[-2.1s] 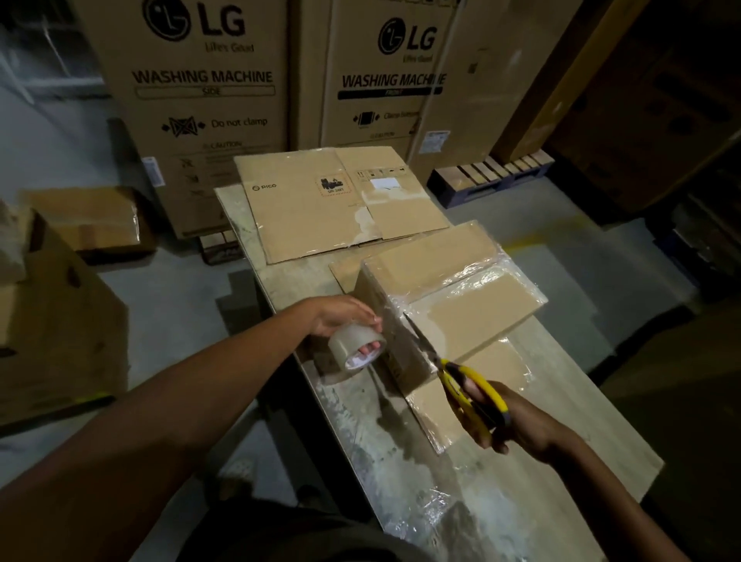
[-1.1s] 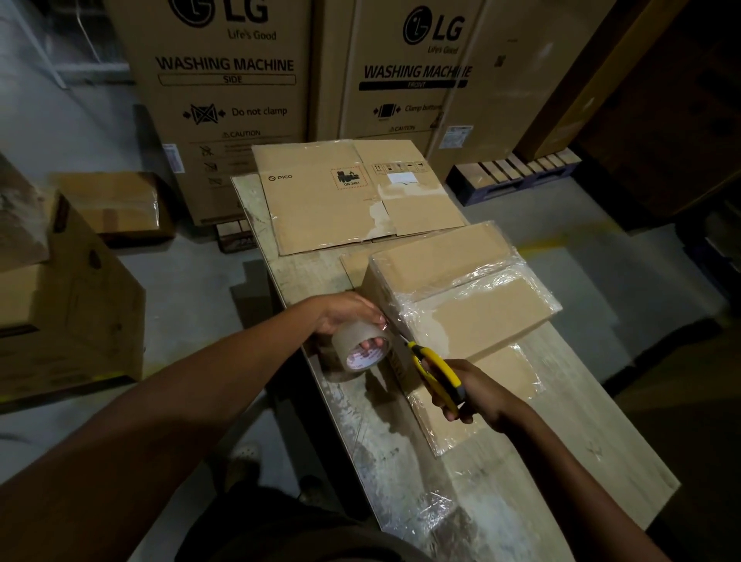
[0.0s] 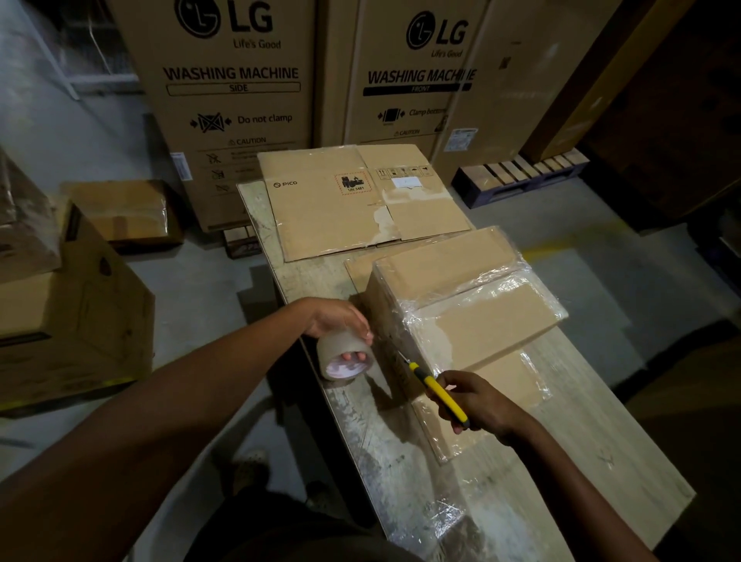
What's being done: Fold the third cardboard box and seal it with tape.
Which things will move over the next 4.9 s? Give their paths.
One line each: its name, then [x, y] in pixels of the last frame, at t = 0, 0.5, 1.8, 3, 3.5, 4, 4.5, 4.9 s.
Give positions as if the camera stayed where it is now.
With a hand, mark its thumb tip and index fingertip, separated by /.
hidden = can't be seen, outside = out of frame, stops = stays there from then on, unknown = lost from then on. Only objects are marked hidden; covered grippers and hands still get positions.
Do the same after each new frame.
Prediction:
roll of clear packing tape: [345, 355] [394, 230] [533, 291] [487, 248] [476, 249] [474, 250] [478, 220] [493, 226]
yellow-handled scissors: [426, 381] [442, 368] [507, 417] [572, 376] stops
taped brown cardboard box: [465, 306] [465, 306] [465, 306] [464, 302] [463, 302] [461, 302] [446, 324] [454, 331]
left hand: [368, 342]/[368, 345] [397, 235]/[407, 233] [529, 316]/[536, 318] [472, 278]/[490, 275] [457, 283]/[484, 276] [453, 283]/[478, 277] [480, 246]/[501, 239] [489, 254]/[504, 251]
right hand: [439, 397]/[434, 404] [446, 379]/[425, 387] [506, 401]/[488, 391] [405, 306]/[431, 305] [398, 317]/[432, 304] [402, 320]/[440, 297] [408, 356]/[426, 333] [421, 311]/[457, 325]

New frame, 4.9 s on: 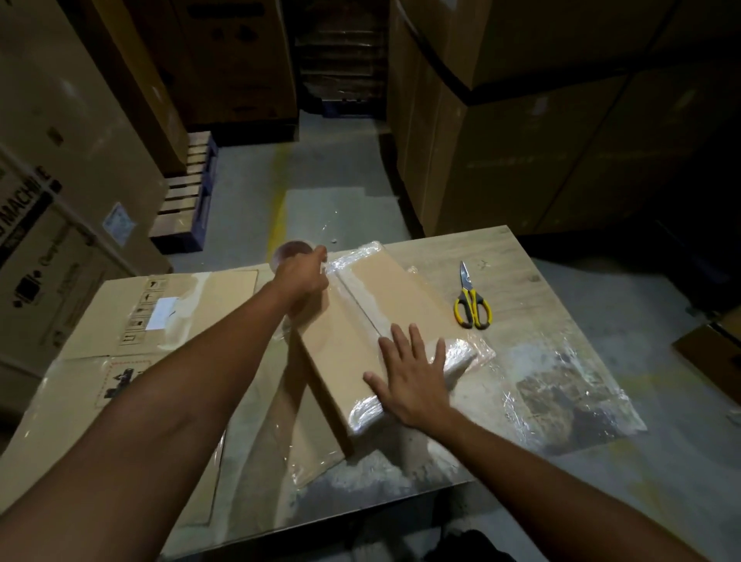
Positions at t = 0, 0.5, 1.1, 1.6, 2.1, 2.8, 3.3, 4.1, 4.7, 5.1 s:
roll of clear packing tape: [293, 258] [275, 304] [303, 321] [331, 338] [339, 316] [329, 323] [341, 323] [341, 373] [350, 432] [353, 440]
taped brown cardboard box: [376, 338] [390, 333] [416, 334] [425, 335] stops
left hand: [320, 275]/[321, 260] [311, 288]/[305, 291] [319, 339]/[327, 342] [325, 307]/[329, 306] [330, 285]/[332, 281] [326, 287]/[327, 291] [296, 278]/[303, 272] [359, 272]/[344, 295] stops
right hand: [367, 369]/[382, 336] [384, 320]/[397, 296] [416, 329]/[412, 309] [350, 365]/[356, 326] [320, 318]/[352, 293] [312, 337]/[332, 289] [321, 352]/[353, 300] [308, 377]/[347, 333] [323, 413]/[345, 360] [321, 428]/[347, 377]

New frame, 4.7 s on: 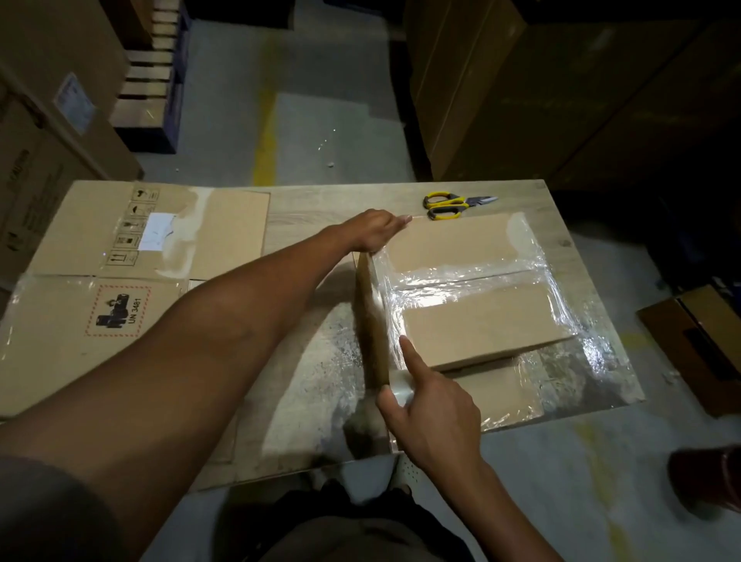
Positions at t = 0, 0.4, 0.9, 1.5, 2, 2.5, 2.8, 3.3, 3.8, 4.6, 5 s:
roll of clear packing tape: [403, 394] [399, 400] [400, 406] [410, 408] [302, 385] stops
yellow-handled scissors: [454, 205] [454, 205] [454, 205] [454, 205] [454, 205] [454, 205] [454, 205] [454, 205] [455, 206] [487, 305] [486, 309]
taped brown cardboard box: [467, 294] [467, 294] [467, 294] [467, 294] [454, 299] [385, 280] [379, 280] [390, 279] stops
left hand: [408, 218]/[385, 243] [403, 218]/[385, 240] [408, 258]/[376, 226] [407, 306]/[384, 278] [403, 309]/[383, 276] [407, 276]/[381, 234] [467, 231]/[458, 195] [468, 209]/[450, 199] [447, 201]/[430, 208] [473, 263]/[458, 243] [476, 269]/[461, 242]
right hand: [386, 378]/[408, 322] [380, 392]/[400, 337] [388, 381]/[402, 338] [427, 378]/[407, 361] [504, 324]/[535, 302] [447, 309]/[469, 286] [477, 275]/[480, 273] [477, 223]/[476, 214] [462, 264]/[468, 221] [476, 366]/[474, 333] [495, 323]/[490, 310]

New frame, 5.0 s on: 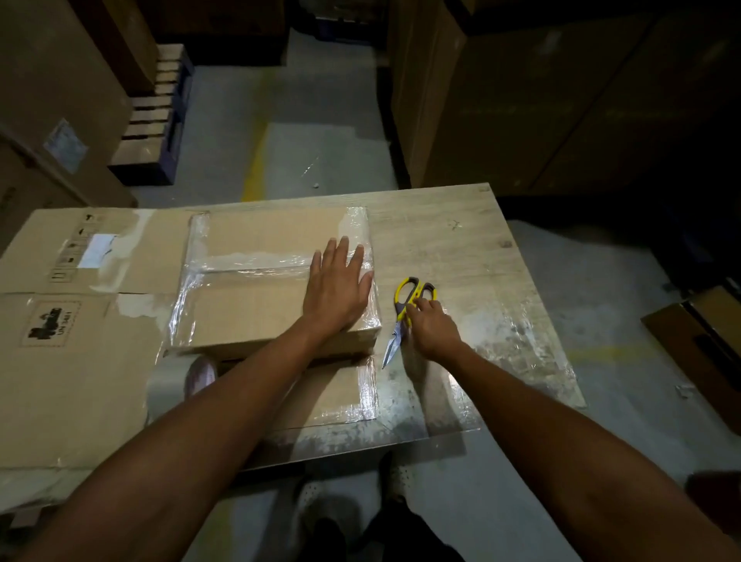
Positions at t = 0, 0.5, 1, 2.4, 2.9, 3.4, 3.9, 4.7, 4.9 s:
roll of clear packing tape: [181, 388] [181, 388] [181, 388] [186, 423] [186, 420] [194, 420] [196, 418] [124, 444] [17, 430]
yellow-handled scissors: [406, 313] [415, 326] [444, 314] [172, 347] [196, 354] [271, 351] [222, 372] [227, 353] [212, 310]
left hand: [367, 270]/[357, 244] [350, 275]/[348, 263] [348, 270]/[338, 262] [190, 385]/[175, 381] [173, 389]/[182, 387] [172, 389]/[185, 390] [174, 389]/[185, 388] [112, 415]/[122, 412] [40, 388]/[33, 376]
right hand: [412, 326]/[411, 314] [425, 328]/[428, 304] [434, 327]/[446, 340] [200, 350]/[226, 333] [219, 356]/[245, 339] [263, 349]/[312, 343] [222, 372]/[270, 362] [237, 353]/[263, 349] [226, 314]/[258, 330]

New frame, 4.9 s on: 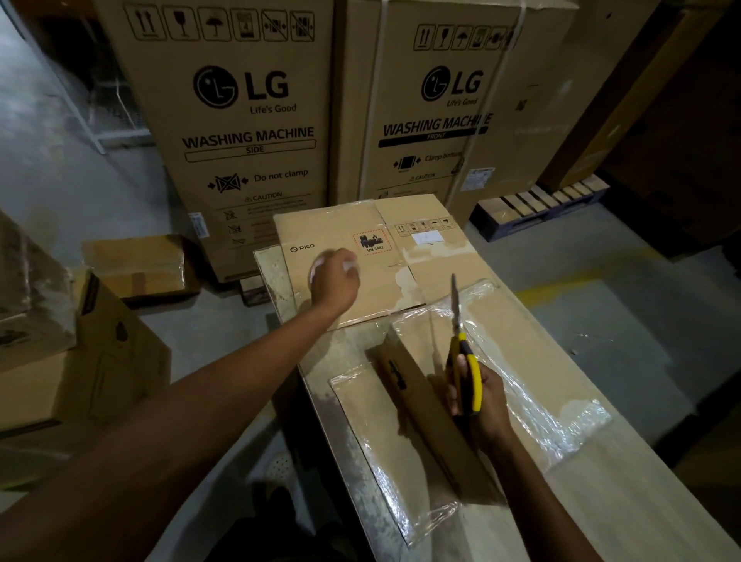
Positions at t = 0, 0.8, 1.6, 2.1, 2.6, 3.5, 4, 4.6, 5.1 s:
roll of clear packing tape: [324, 271] [402, 300] [551, 333] [615, 428] [615, 424] [628, 419] [676, 439] [606, 449] [607, 454]
yellow-handled scissors: [462, 351] [467, 348] [561, 423] outside outside outside stops
left hand: [351, 269]/[355, 261] [416, 310]/[409, 294] [537, 369]/[571, 361] [570, 456]/[623, 461] [573, 455]/[620, 454] [657, 402]/[655, 408] [711, 431]/[703, 430] [631, 421]/[618, 421] [616, 418]/[595, 395]
right hand: [452, 357]/[449, 387] [461, 355]/[448, 357] [575, 412]/[539, 409] outside outside [580, 420]/[623, 446] [629, 418]/[666, 449] [606, 432]/[638, 443] [618, 436]/[635, 446]

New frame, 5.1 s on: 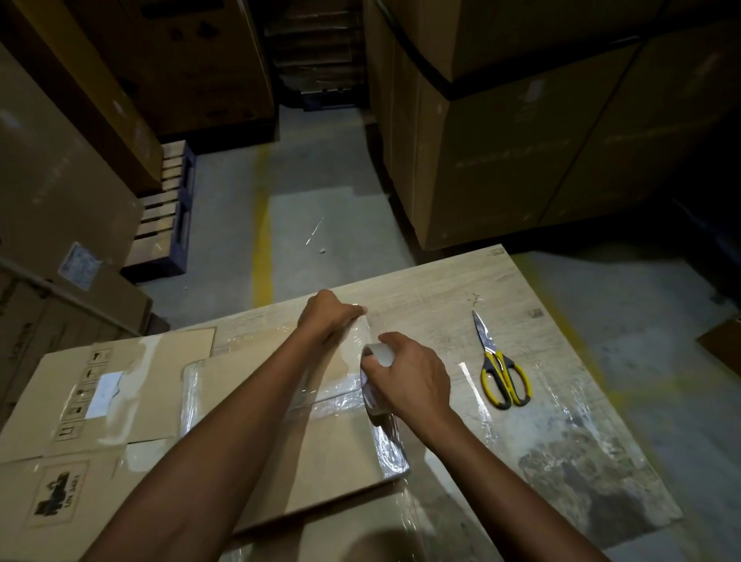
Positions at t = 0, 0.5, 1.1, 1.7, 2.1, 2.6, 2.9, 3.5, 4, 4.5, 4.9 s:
roll of clear packing tape: [380, 375] [384, 374] [394, 445] [396, 521] [379, 556] [370, 557] [371, 555] [407, 487] [400, 492] [404, 490] [411, 488]
left hand: [363, 310]/[340, 318] [377, 311]/[373, 325] [379, 310]/[371, 324] [383, 318]/[375, 330] [384, 322]/[374, 337] [383, 321]/[371, 336] [392, 339]/[389, 333] [388, 332]/[376, 330] [403, 371]/[379, 334] [383, 373]/[378, 373] [392, 387]/[374, 354]
right hand: [369, 351]/[382, 331] [367, 348]/[408, 315] [386, 410]/[420, 363] [387, 474]/[415, 422] [369, 502]/[405, 442] [359, 504]/[393, 448] [361, 499]/[394, 446] [386, 445]/[398, 400] [388, 429]/[390, 407] [396, 422]/[391, 440] [498, 390]/[503, 401]

